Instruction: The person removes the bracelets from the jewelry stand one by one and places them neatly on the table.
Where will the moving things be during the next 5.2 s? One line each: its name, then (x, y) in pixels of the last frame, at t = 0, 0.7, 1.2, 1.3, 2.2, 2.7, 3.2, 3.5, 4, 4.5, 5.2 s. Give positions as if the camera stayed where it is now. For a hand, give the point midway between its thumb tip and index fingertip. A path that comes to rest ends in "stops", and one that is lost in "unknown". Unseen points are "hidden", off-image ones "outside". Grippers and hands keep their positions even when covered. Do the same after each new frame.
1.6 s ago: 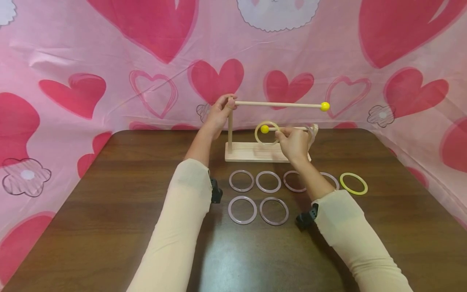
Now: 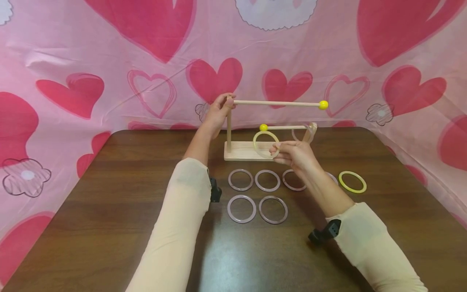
yellow bracelet: (266, 144) (273, 154) (280, 160) (282, 162) (298, 177) (302, 186) (305, 193) (305, 201) (306, 208) stops
right hand: (275, 144) (282, 151) (290, 158) (291, 160) (306, 172) (309, 179) (312, 186) (313, 193) (312, 200) stops

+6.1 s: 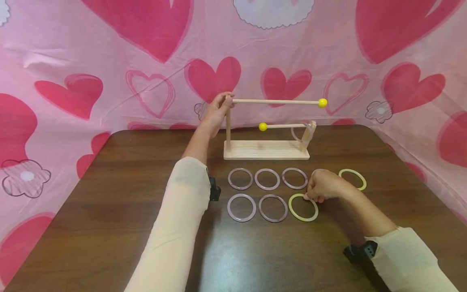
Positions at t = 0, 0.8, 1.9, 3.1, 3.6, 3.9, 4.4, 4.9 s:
right hand: (310, 200) (307, 192) (304, 170) (310, 145) (315, 136) (314, 133) (309, 131) (309, 131)

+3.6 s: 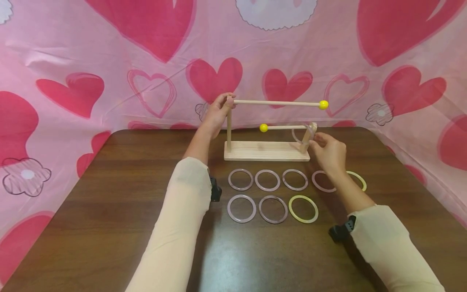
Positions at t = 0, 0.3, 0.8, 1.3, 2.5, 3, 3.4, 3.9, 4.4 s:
translucent purple bracelet: (302, 134) (302, 134) (303, 135) (301, 135) (295, 135) (290, 134) (287, 134) (284, 134) (279, 133)
right hand: (315, 137) (315, 134) (310, 132) (309, 133) (304, 133) (298, 132) (295, 131) (292, 131) (288, 131)

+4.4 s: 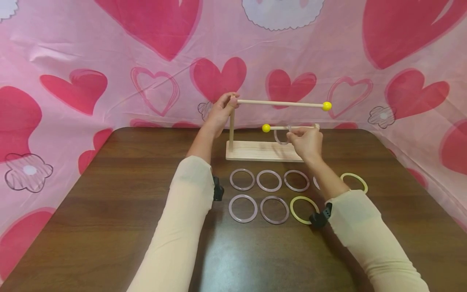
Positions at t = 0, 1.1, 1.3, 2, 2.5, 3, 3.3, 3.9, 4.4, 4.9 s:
translucent purple bracelet: (282, 134) (277, 134) (275, 132) (270, 132) (266, 133) (269, 135) (274, 136) (278, 137) (286, 141) (290, 147)
right hand: (291, 131) (284, 131) (283, 131) (278, 129) (276, 131) (279, 133) (284, 134) (290, 136) (299, 139) (303, 146)

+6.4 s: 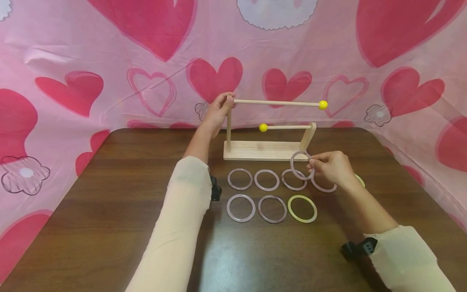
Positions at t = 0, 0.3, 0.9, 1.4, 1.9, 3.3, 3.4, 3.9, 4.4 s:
translucent purple bracelet: (303, 165) (307, 172) (323, 185) (329, 199) (336, 210) stops
right hand: (313, 161) (316, 168) (329, 182) (336, 195) (342, 205) stops

